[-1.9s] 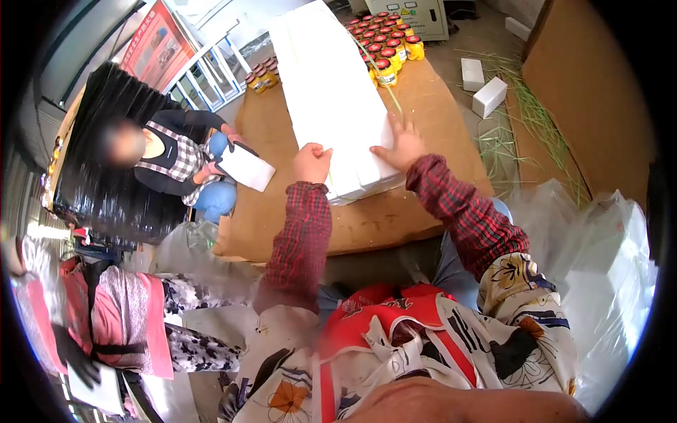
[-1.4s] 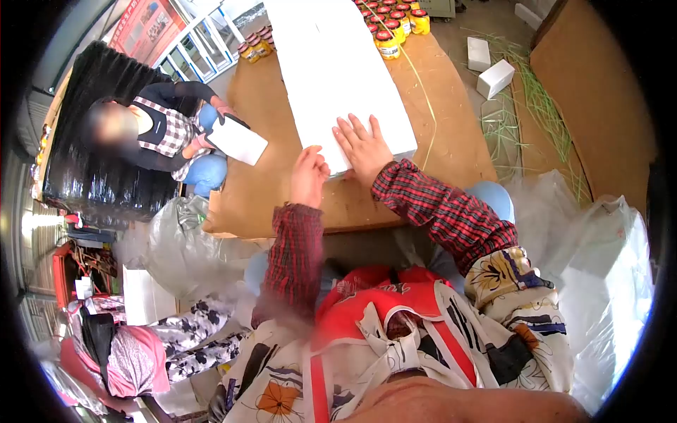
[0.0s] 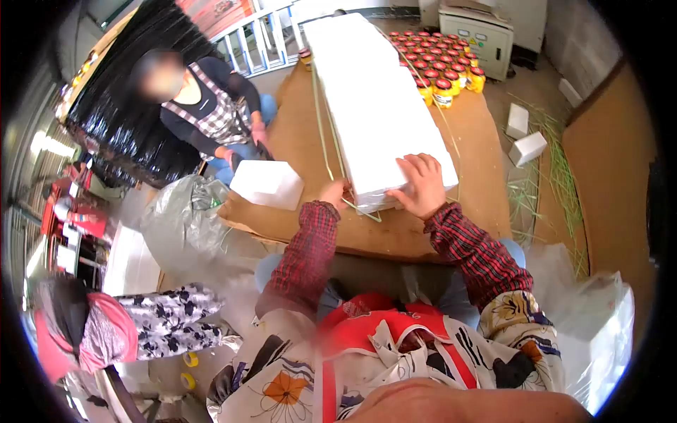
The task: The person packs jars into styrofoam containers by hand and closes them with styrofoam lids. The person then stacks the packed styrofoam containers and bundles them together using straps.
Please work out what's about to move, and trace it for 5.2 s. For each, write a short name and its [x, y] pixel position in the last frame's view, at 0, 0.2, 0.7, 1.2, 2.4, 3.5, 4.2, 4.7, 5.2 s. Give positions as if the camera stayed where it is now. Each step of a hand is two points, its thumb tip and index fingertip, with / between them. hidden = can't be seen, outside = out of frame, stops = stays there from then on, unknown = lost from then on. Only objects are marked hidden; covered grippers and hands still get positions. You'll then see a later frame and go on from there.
strapped bundle of white styrofoam containers: [376, 111] [360, 114] [311, 110] [314, 115] [341, 148] [318, 151] [316, 145] stops
green plastic strap: [341, 174] [335, 182] [342, 183] [349, 185] [287, 160] [275, 169] [299, 152] stops
white styrofoam two-hole base: hidden hidden hidden hidden hidden [429, 179] [422, 192] stops
left hand: [349, 180]/[352, 182] [337, 169]/[338, 174] [365, 162]/[361, 161] [357, 180]/[361, 180] [276, 168]/[288, 169] [261, 201]/[265, 200] [300, 246]/[303, 243] [301, 240]/[305, 231] [301, 242]/[303, 234]
right hand: [392, 189]/[402, 160] [400, 182]/[413, 150] [381, 170]/[386, 148] [382, 163]/[392, 138] [417, 154]/[423, 141] [441, 165]/[434, 178] [432, 270]/[430, 264] stops

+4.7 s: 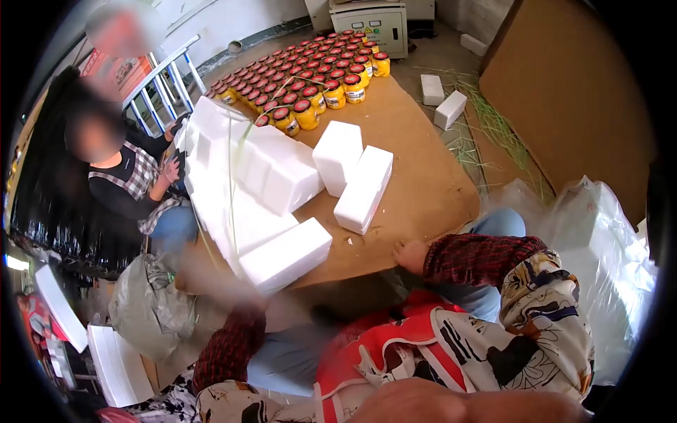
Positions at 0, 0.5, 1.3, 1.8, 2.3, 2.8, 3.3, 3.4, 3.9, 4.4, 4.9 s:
white styrofoam two-hole base: [364, 189] [364, 189] [364, 189] [379, 190] [386, 193] [382, 195] [386, 192] [385, 197] [385, 195] [380, 200] [381, 193]
yellow jar with red lid: hidden hidden hidden hidden [353, 86] [356, 86] [395, 131] [404, 159] [404, 187] stops
yellow jar with red lid: hidden hidden hidden hidden [333, 92] [333, 92] [333, 92] [333, 92] [333, 92] [333, 92] [415, 114]
left hand: [265, 280]/[265, 271] [265, 282]/[265, 274] [325, 314]/[319, 294] [369, 219]/[352, 199] [375, 239]/[377, 215] [376, 234]/[378, 215] [376, 234]/[378, 217] [375, 233]/[378, 217] [375, 234]/[377, 216] [378, 236]/[381, 219] [379, 233]/[372, 215]
right hand: [403, 260]/[400, 253] [400, 260]/[400, 255] [389, 169]/[366, 156] [389, 161]/[382, 155] [366, 109]/[365, 92] [354, 89]/[354, 76] [396, 134]/[394, 113] [408, 166]/[399, 138] [376, 112]/[371, 103] [332, 95]/[327, 81] [416, 120]/[423, 98]

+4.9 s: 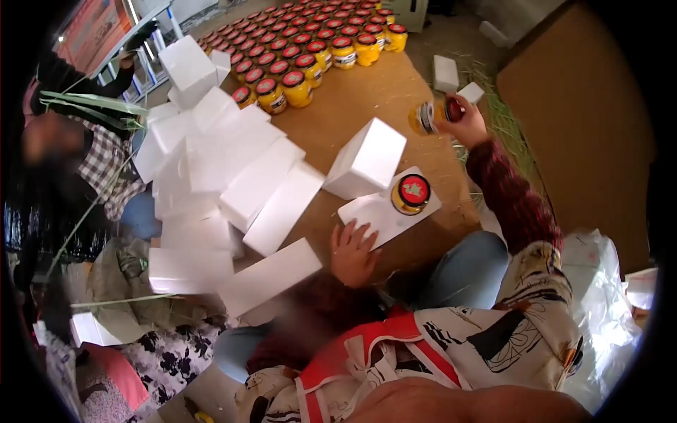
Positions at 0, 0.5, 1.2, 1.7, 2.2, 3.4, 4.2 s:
white styrofoam two-hole base: [388, 209] [396, 232] [396, 232] [412, 223] [395, 220] [144, 394] hidden
white styrofoam lid: [366, 159] [331, 145] [392, 179] [398, 191] [382, 191] [190, 392] outside
yellow jar with red lid: [437, 115] [409, 206] [391, 223] hidden hidden hidden hidden
left hand: [379, 252]/[374, 232] [332, 173]/[285, 143] [358, 216]/[335, 200] [372, 223]/[350, 213] [353, 210]/[364, 206] [178, 407]/[170, 380] outside
right hand: [438, 122]/[449, 97] [411, 227]/[406, 183] [437, 143]/[416, 139] [422, 166]/[410, 164] [409, 164]/[407, 177] outside/[172, 376] outside

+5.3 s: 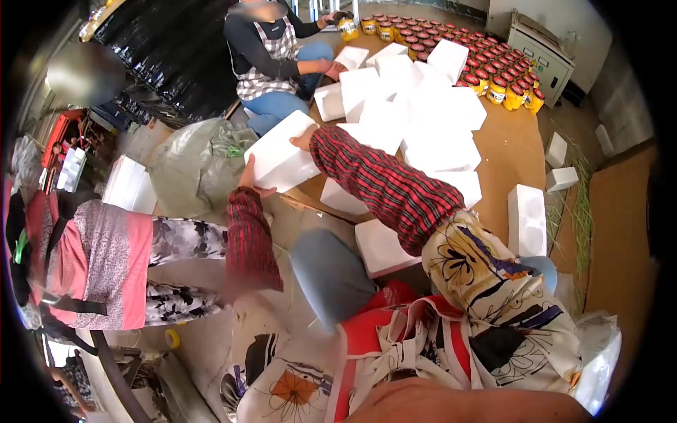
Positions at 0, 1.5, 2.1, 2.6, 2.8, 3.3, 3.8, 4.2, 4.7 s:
white styrofoam two-hole base: [291, 169] [325, 159] hidden hidden hidden hidden hidden hidden hidden
white styrofoam lid: [280, 148] [306, 148] stops
white styrofoam two-hole base: [527, 220] [516, 194] [513, 168] stops
white styrofoam lid: hidden [458, 198] [448, 200] [449, 201] [449, 203] [447, 206] [447, 204] [459, 212] [512, 193]
yellow jar with red lid: hidden hidden [455, 86] [504, 136] [503, 200] [501, 210] stops
yellow jar with red lid: hidden hidden hidden [472, 84] [472, 84] [472, 84] [476, 82] [529, 144] [540, 207]
left hand: [248, 155]/[260, 166] [423, 209]/[434, 191] [432, 203]/[444, 188] [433, 225]/[447, 195] [425, 218]/[444, 196] [431, 212]/[446, 194] [435, 210]/[448, 192] [435, 212]/[452, 195] [472, 210]/[472, 174]
right hand: [298, 132]/[312, 125] [497, 217]/[492, 204] [447, 86]/[448, 79] [509, 138]/[516, 114] [512, 199]/[512, 168] [477, 97]/[478, 78] [475, 82]/[474, 79] [526, 154]/[537, 136] [531, 215]/[538, 192]

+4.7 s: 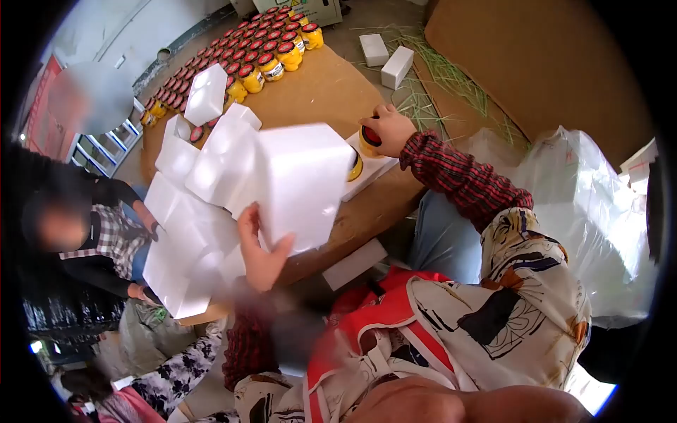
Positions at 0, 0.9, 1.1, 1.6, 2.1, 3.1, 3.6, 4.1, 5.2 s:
white styrofoam lid: [301, 187] [351, 156] [352, 152] [258, 232] [173, 312] [176, 294] stops
white styrofoam lid: [217, 266] [217, 266] [217, 266] [217, 266] [217, 266] [287, 223] [337, 173] [290, 170] [290, 170]
white styrofoam two-hole base: hidden hidden hidden hidden hidden [251, 192] [255, 195] [315, 241] [303, 239]
left hand: [291, 235]/[261, 206] [302, 165]/[306, 164] [318, 163]/[329, 161] [210, 285]/[187, 261] [143, 327]/[149, 314] [173, 266]/[154, 262] [222, 196]/[212, 180] [302, 277]/[302, 258] [296, 276]/[300, 257]
right hand: [377, 149]/[363, 121] [368, 139]/[360, 142] [371, 130]/[371, 141] [301, 194]/[292, 184] [187, 310]/[191, 293] [306, 227]/[290, 224] [342, 195]/[340, 190] [227, 131]/[222, 126] [213, 123]/[211, 93]

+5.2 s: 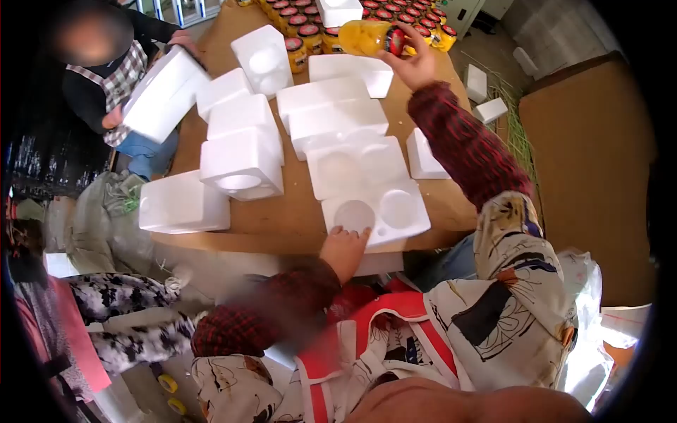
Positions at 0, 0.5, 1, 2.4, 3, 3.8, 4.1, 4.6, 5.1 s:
white styrofoam lid: [425, 155] [425, 155] [425, 155] [425, 155] [436, 105] [372, 199] [327, 222] [180, 208] [199, 196]
white styrofoam two-hole base: [376, 215] [370, 212] [376, 218] [365, 229] [371, 219] [373, 224] hidden hidden hidden
yellow jar with red lid: [370, 38] [400, 204] [399, 205] [399, 205] [399, 205] hidden hidden hidden hidden
yellow jar with red lid: [310, 39] [310, 39] [308, 31] [349, 221] [350, 212] hidden hidden hidden hidden
left hand: [354, 249]/[366, 231] [355, 244]/[363, 231] [360, 252]/[365, 241] [343, 247]/[326, 200] [331, 199]/[301, 166] [329, 181]/[322, 182] [278, 221]/[284, 211] [139, 210]/[148, 210] [170, 188]/[146, 183]
right hand: [378, 52]/[395, 26] [404, 220]/[395, 186] [299, 46]/[290, 28] [352, 230]/[337, 203] [449, 137]/[449, 127] [403, 185]/[397, 187] [364, 238]/[361, 221] [199, 221]/[214, 192] [375, 176]/[370, 158]

